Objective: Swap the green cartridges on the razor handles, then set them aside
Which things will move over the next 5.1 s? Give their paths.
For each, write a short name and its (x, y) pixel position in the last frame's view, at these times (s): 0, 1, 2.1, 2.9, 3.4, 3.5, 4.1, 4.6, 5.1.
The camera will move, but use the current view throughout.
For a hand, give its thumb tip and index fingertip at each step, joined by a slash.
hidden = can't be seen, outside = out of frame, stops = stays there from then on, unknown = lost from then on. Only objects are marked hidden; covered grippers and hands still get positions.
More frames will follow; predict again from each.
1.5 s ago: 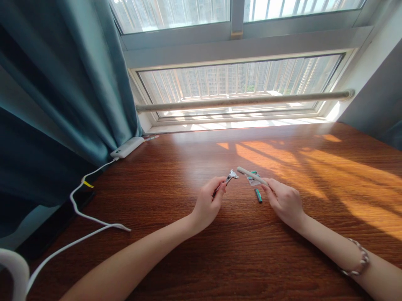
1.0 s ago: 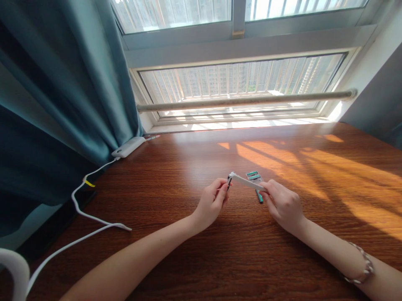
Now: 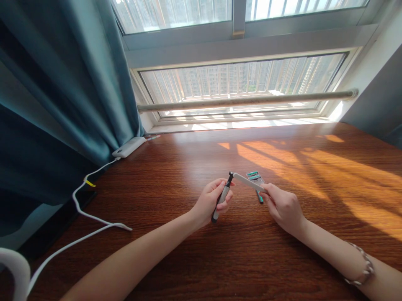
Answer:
black and silver razor handle: (223, 196) (222, 193) (222, 192) (224, 188) (223, 188) (223, 188) (223, 187) stops

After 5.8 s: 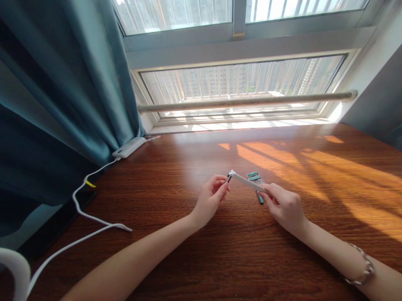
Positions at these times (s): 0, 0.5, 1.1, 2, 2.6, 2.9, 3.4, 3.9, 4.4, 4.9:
black and silver razor handle: (225, 184) (223, 195) (222, 195) (223, 194) (225, 197) (223, 197) (222, 199) (222, 199) (224, 195) (224, 195)
white toothbrush: (258, 187) (259, 187) (260, 185) (264, 184) (268, 184) (262, 190) (260, 194) (260, 193) (245, 218) (221, 212)
left hand: (229, 184)/(229, 183) (227, 181)/(232, 184) (227, 181)/(236, 184) (227, 180)/(233, 183) (230, 187)/(232, 190) (227, 189)/(227, 190) (225, 190)/(220, 188) (229, 191)/(222, 182) (241, 200)/(243, 216) (233, 190)/(235, 199)
right hand: (263, 194)/(258, 190) (262, 195)/(259, 191) (263, 194)/(258, 189) (265, 192)/(261, 187) (272, 188)/(265, 186) (261, 196)/(259, 191) (260, 198)/(256, 195) (260, 198)/(256, 197) (248, 224)/(252, 231) (262, 207)/(259, 195)

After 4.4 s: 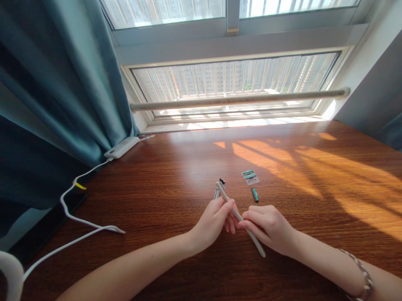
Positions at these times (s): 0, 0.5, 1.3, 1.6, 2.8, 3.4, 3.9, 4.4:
white toothbrush: (239, 217) (215, 212) (224, 224) (224, 223) (232, 201) stops
green razor cartridge: (255, 195) (255, 195) (245, 214) (244, 215) (255, 199) (255, 198) (254, 196) (251, 198)
left hand: (235, 199)/(238, 214) (227, 189)/(230, 198) (244, 209)/(244, 221) (243, 209)/(246, 222) (235, 204)/(238, 211) (235, 205)/(239, 212) (233, 204)/(236, 210) (232, 201)/(231, 213)
right hand: (243, 223)/(246, 230) (257, 205)/(254, 193) (247, 231)/(243, 206) (248, 234)/(241, 204) (254, 211)/(251, 189) (253, 208)/(249, 189) stops

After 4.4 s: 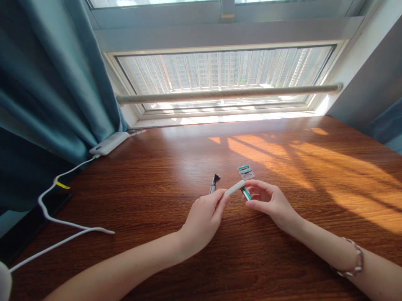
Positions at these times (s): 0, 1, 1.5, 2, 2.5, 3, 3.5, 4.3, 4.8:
green razor cartridge: (246, 193) (247, 189) (246, 186) (247, 186) (250, 184) (249, 189) (249, 191) stops
left hand: (227, 197)/(227, 208) (228, 199)/(231, 208) (230, 202)/(233, 208) (231, 203)/(234, 211) (231, 202)/(235, 209) (230, 201)/(233, 209) (230, 199)/(234, 206) stops
right hand: (246, 203)/(242, 185) (246, 197)/(243, 182) (246, 197)/(243, 182) (246, 197)/(244, 183) (248, 193)/(249, 179) (247, 199)/(246, 182) (247, 199)/(244, 183) (247, 201)/(245, 184) (246, 200)/(242, 181)

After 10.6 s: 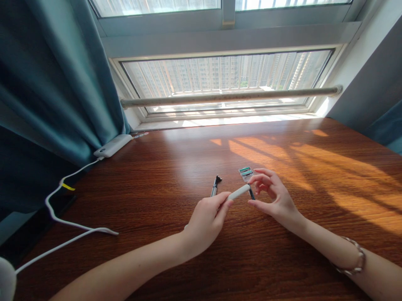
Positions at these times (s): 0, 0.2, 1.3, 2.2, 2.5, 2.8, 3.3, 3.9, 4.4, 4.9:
left hand: (232, 201)/(236, 208) (234, 204)/(238, 210) (231, 201)/(235, 206) (231, 199)/(234, 213) (231, 200)/(233, 213) (231, 201)/(234, 210) (230, 200)/(234, 206) (232, 200)/(235, 209) (232, 199)/(234, 210) (235, 205)/(237, 218)

